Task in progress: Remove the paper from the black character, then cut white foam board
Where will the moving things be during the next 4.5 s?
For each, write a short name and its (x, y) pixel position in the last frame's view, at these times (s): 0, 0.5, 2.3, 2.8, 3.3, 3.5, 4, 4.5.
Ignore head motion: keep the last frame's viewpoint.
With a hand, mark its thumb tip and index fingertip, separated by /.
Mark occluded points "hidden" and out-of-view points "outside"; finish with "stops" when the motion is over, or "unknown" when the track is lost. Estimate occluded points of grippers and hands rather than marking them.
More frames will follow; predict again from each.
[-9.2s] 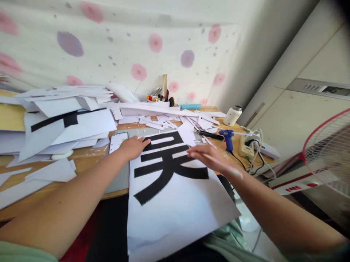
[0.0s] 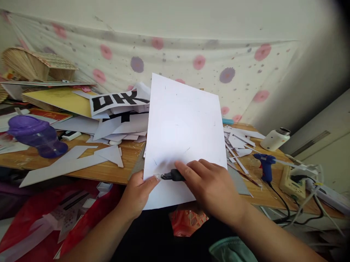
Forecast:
large white foam board: (185, 138) (192, 130) hidden hidden (188, 155) (190, 151) (209, 126) (192, 115)
black utility knife: (175, 175) (169, 181) (229, 163) (244, 174) stops
right hand: (187, 175)/(176, 164) (183, 180)/(177, 174) (221, 159)/(223, 148) (195, 161)/(192, 160) (220, 170)/(218, 170) (229, 169)/(228, 167) (251, 158)/(249, 157) (241, 142)/(237, 141)

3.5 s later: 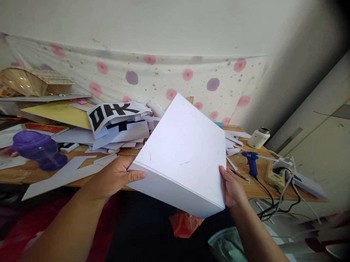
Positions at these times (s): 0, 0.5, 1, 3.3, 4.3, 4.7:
large white foam board: (183, 153) (198, 130) (183, 122) (155, 109) (134, 160) (128, 174)
black utility knife: (225, 167) (225, 167) (225, 167) (225, 167) (212, 162) (213, 154)
left hand: (146, 171)/(151, 166) (130, 144)/(134, 140) (175, 159)/(177, 152) unknown
right hand: (218, 166)/(217, 165) (233, 154)/(233, 154) (224, 142)/(222, 141) (197, 148)/(190, 151) (216, 167)/(211, 158) (217, 159)/(209, 151)

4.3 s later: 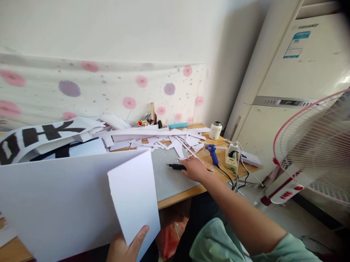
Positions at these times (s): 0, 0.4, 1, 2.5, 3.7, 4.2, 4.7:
large white foam board: (78, 200) (74, 221) (70, 231) (92, 259) (88, 255) (105, 219) (133, 188)
black utility knife: (179, 167) (176, 160) (160, 163) (167, 203) (190, 224) (160, 185) (162, 190)
white foam board strip: hidden (140, 213) (136, 222) (135, 207) (135, 207) (118, 254) (55, 220)
right hand: (184, 170)/(179, 163) (182, 163)/(174, 157) (168, 168)/(162, 166) (173, 203)/(177, 202) (189, 231)/(190, 233) (156, 203)/(159, 197) (161, 205)/(161, 201)

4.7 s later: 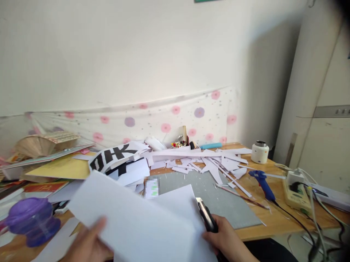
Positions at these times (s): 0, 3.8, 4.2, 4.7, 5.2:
large white foam board: (175, 207) (209, 209) (203, 209) (200, 208) (205, 224)
black utility knife: (207, 217) outside (236, 253) (269, 228) (276, 231)
white foam board strip: (134, 221) (129, 154) stops
left hand: (108, 189)/(108, 182) (178, 198)/(175, 191) (175, 196)/(173, 190) (174, 196)/(171, 189) (180, 215)/(176, 203)
right hand: (205, 236)/(204, 230) outside (238, 256)/(221, 239) (260, 231)/(261, 224) (263, 234)/(263, 229)

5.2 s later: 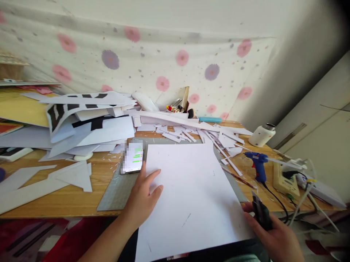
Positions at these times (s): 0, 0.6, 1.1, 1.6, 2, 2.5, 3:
large white foam board: (189, 196) (174, 194) (170, 187) (185, 188) (187, 185) (184, 168) (181, 168)
black utility knife: (261, 213) (249, 216) (234, 205) (255, 212) (247, 213) (256, 185) (258, 186)
right hand: (247, 214)/(246, 207) (235, 216)/(234, 213) (228, 208)/(229, 213) (246, 211)/(241, 206) (238, 221)/(233, 202) (245, 186)/(244, 163) (278, 181)/(232, 163)

